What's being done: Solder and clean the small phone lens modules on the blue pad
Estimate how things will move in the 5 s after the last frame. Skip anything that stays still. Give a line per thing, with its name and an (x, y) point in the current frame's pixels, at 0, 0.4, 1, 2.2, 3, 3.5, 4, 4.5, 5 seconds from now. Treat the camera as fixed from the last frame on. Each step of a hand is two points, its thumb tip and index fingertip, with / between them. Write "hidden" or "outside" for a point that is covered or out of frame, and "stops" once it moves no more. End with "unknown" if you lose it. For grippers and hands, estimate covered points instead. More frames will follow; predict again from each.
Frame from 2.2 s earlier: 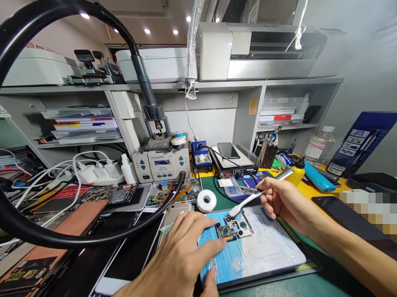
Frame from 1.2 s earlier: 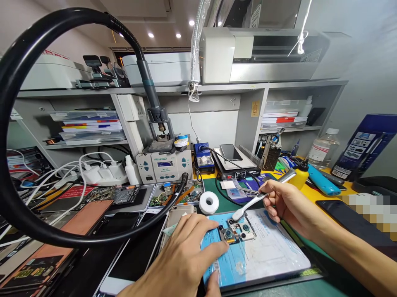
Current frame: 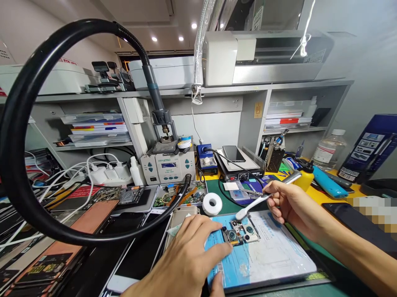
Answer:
left hand: (214, 267)/(231, 250) (215, 271)/(232, 252) (218, 270)/(229, 248) (215, 273)/(233, 250) (217, 279)/(235, 252) stops

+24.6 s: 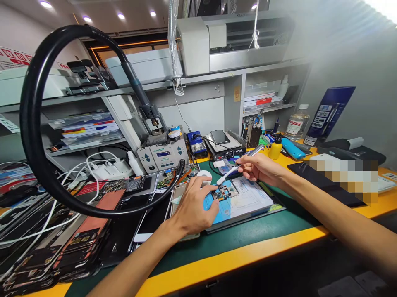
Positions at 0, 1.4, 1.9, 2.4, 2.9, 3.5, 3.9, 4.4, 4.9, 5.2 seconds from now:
white cleaning brush with gray handle: (241, 165) (245, 164) (245, 163) (253, 160) (251, 161) (241, 164) (240, 165) (241, 165) (242, 165) (244, 164)
right hand: (236, 163)/(239, 165) (242, 161)/(244, 163) (241, 160)/(243, 162) (248, 157)/(256, 158) (246, 157)/(252, 158) (238, 161)/(240, 163) (237, 162)/(240, 164) (237, 163)/(240, 164) (238, 162)/(240, 163) (241, 161)/(242, 163)

